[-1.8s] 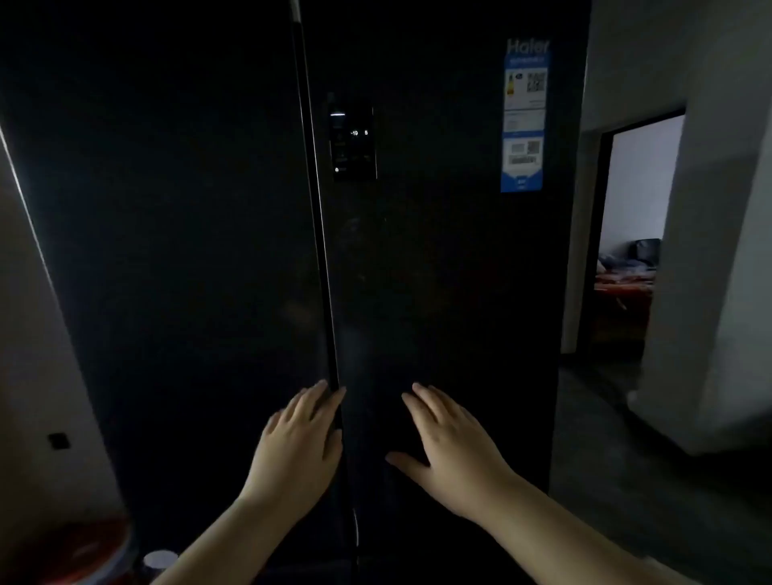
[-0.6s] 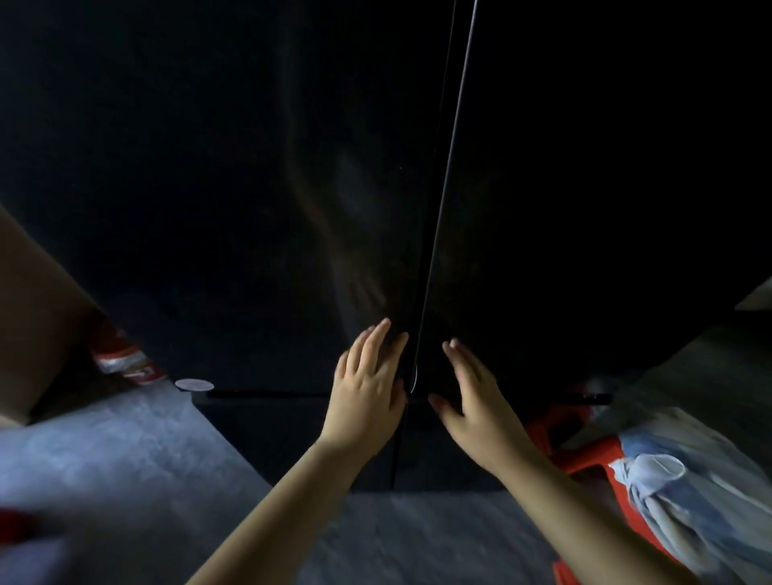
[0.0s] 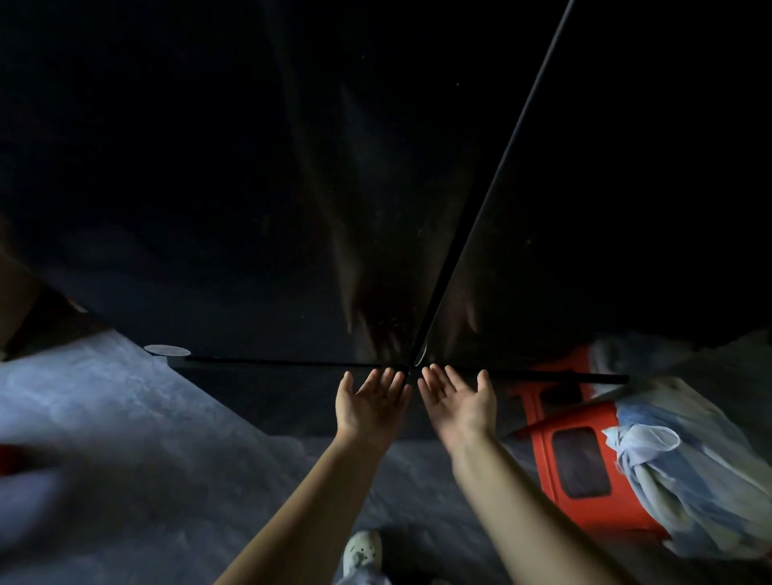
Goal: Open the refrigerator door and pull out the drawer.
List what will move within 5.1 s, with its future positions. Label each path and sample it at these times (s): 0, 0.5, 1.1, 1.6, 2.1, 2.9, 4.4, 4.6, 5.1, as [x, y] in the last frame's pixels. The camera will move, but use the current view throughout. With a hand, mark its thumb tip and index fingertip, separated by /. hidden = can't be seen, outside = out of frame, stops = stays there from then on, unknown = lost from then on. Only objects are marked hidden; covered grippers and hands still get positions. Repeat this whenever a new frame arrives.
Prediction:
black refrigerator door with cola bottle in its rack: [241, 181] [241, 181] [264, 204] [264, 211] [258, 227] [225, 285] [16, 427] outside outside
black refrigerator door with display and blue label: [627, 193] [627, 193] [610, 232] [620, 231] [631, 256] [714, 350] outside stops
left hand: [355, 370]/[385, 370] [349, 368]/[380, 363] [361, 374]/[372, 370] [362, 379]/[372, 372] [344, 414]/[374, 404] [318, 487]/[325, 476] outside outside outside
right hand: [477, 367]/[441, 368] [475, 368]/[445, 368] [462, 363]/[446, 363] [464, 363]/[448, 365] [480, 389]/[458, 385] [529, 482]/[514, 484] outside outside outside

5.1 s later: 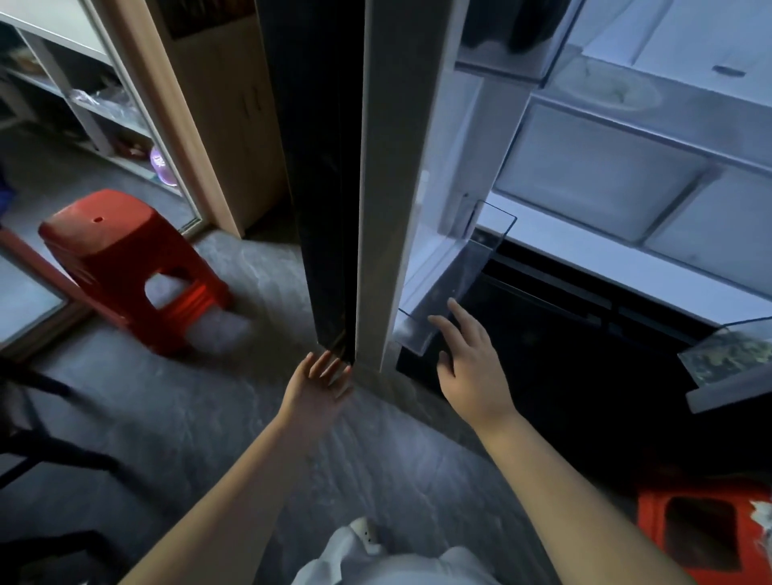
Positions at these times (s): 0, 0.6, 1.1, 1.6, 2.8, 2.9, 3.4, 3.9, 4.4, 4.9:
black refrigerator door with cola bottle in its rack: [392, 157] [395, 141] [376, 100] [365, 89] [476, 179] [476, 179] hidden hidden hidden hidden
black refrigerator door with display and blue label: [736, 380] [736, 380] [736, 380] [736, 380] [736, 380] outside outside outside outside outside
left hand: [317, 356]/[337, 352] [415, 347]/[405, 296] [368, 323]/[352, 269] [343, 302]/[324, 247] [646, 297]/[684, 260] [652, 295]/[692, 261] [687, 312]/[750, 298] [707, 351]/outside [767, 415]/outside outside
right hand: [446, 355]/[433, 320] [432, 325]/[434, 281] [400, 310]/[391, 260] [370, 300]/[361, 244] [665, 300]/[704, 268] [664, 305]/[708, 276] [690, 338]/[745, 320] [705, 401]/outside outside outside

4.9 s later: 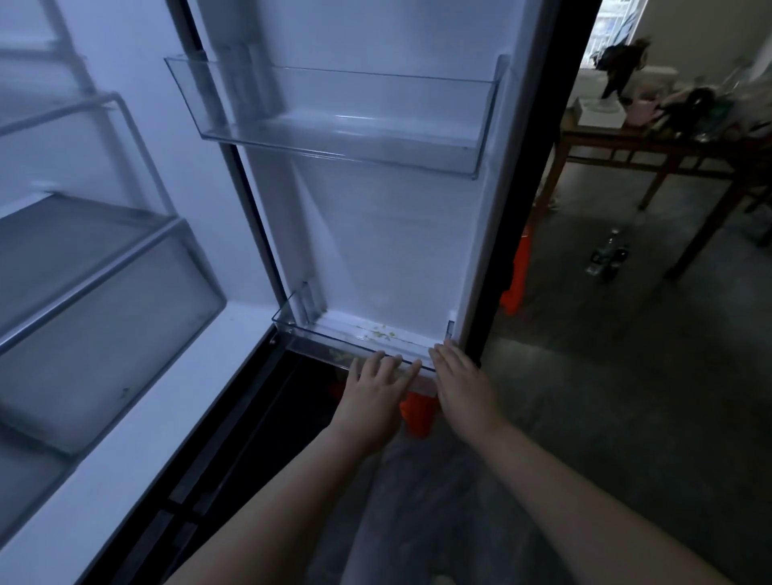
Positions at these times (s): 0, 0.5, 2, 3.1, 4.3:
black refrigerator door with display and blue label: [380, 187] [372, 168] [342, 156] [339, 277] [339, 277]
clear plastic fridge drawer: [24, 476] [24, 476] [24, 476] [24, 476] outside
clear plastic fridge drawer with red stains: [103, 350] [103, 350] [103, 350] [103, 350] [142, 321]
left hand: [394, 402]/[416, 354] [429, 349]/[447, 308] [456, 307]/[458, 261] [81, 389]/[35, 360] outside
right hand: [441, 386]/[435, 355] [467, 333]/[455, 307] [475, 278]/[453, 253] [154, 338]/[115, 311] [67, 345]/[57, 362]

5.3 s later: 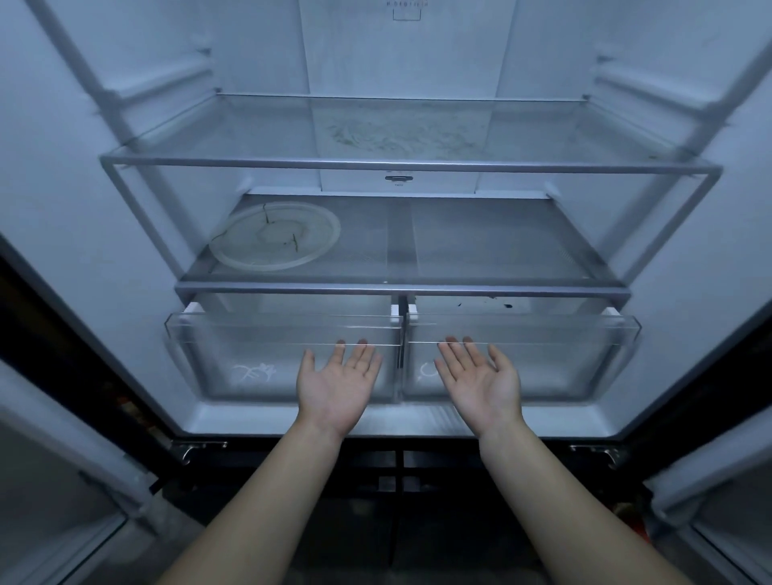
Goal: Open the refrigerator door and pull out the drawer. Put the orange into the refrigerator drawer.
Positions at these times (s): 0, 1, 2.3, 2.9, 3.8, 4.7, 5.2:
clear plastic fridge drawer: [289, 350] [284, 402] [277, 408] [287, 431] [287, 431] hidden hidden
clear plastic fridge drawer with red stains: [513, 350] [532, 386] [538, 392] [536, 398] [536, 398] hidden hidden
left hand: [316, 345]/[349, 337] [313, 414]/[347, 400] [346, 411]/[335, 386] [350, 412]/[339, 388] unknown
right hand: [482, 346]/[457, 339] [495, 410]/[466, 397] [497, 409]/[507, 392] [491, 412]/[504, 395] outside unknown

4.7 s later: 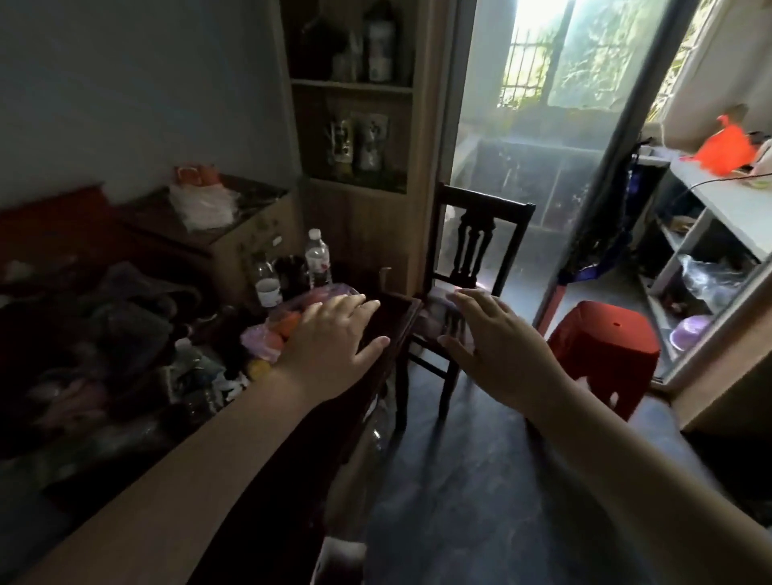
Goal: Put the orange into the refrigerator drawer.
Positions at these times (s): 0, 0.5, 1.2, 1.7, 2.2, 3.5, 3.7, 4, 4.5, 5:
orange: [289, 323] [289, 323] [289, 323] [289, 323] [294, 322] [337, 290] [382, 284] [479, 310] [699, 389] outside
orange: hidden [332, 324] [332, 324] [332, 324] [328, 325] [365, 287] [414, 284] [520, 321] outside outside
left hand: [386, 337]/[373, 304] [358, 331]/[339, 313] [327, 328]/[309, 318] [306, 320]/[302, 309] [297, 324]/[294, 309] [345, 301]/[333, 269] [390, 299]/[382, 260] [481, 333]/[483, 283] [699, 428]/[729, 351] outside
right hand: [441, 335]/[450, 291] [413, 315]/[410, 286] [360, 313]/[348, 294] [324, 314]/[315, 300] [328, 321]/[319, 311] [367, 295]/[367, 269] [410, 294]/[417, 264] [513, 332]/[534, 297] [731, 442]/outside outside

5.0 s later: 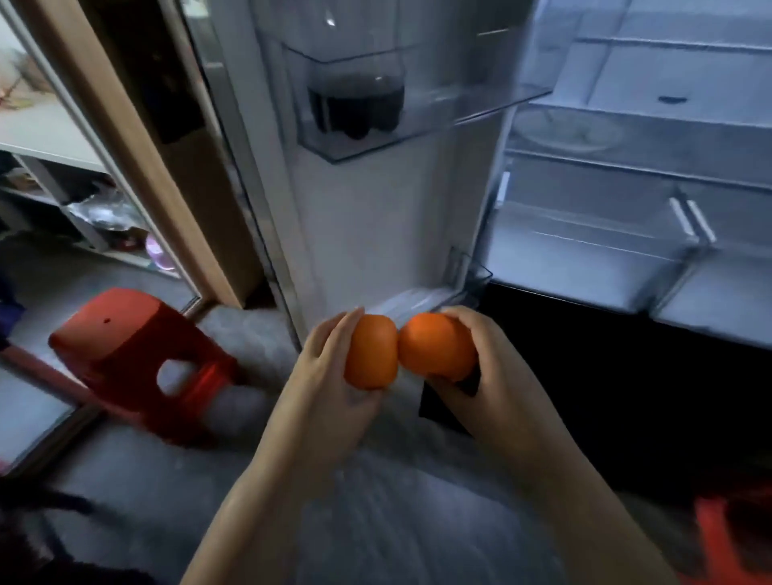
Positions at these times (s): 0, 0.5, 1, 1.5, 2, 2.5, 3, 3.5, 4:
orange: [370, 351] [576, 342] [639, 298] [617, 199] [584, 185] [556, 209] [547, 215] [537, 231] [526, 245]
orange: [435, 346] [652, 356] [748, 329] [679, 212] [648, 188] [603, 215] [588, 213] [566, 235] [556, 243]
left hand: [388, 382]/[363, 307] [597, 382]/[601, 293] [658, 331]/[669, 253] [635, 216]/[632, 162] [601, 195]/[592, 150] [567, 212]/[573, 185] [564, 219]/[566, 192] [553, 232]/[549, 212] [537, 247]/[537, 226]
right hand: [424, 376]/[438, 314] [641, 386]/[680, 319] [741, 353]/outside [674, 228]/[695, 182] [645, 196]/[656, 160] [610, 221]/[605, 196] [591, 212]/[576, 195] [574, 245]/[564, 219] [561, 250]/[553, 225]

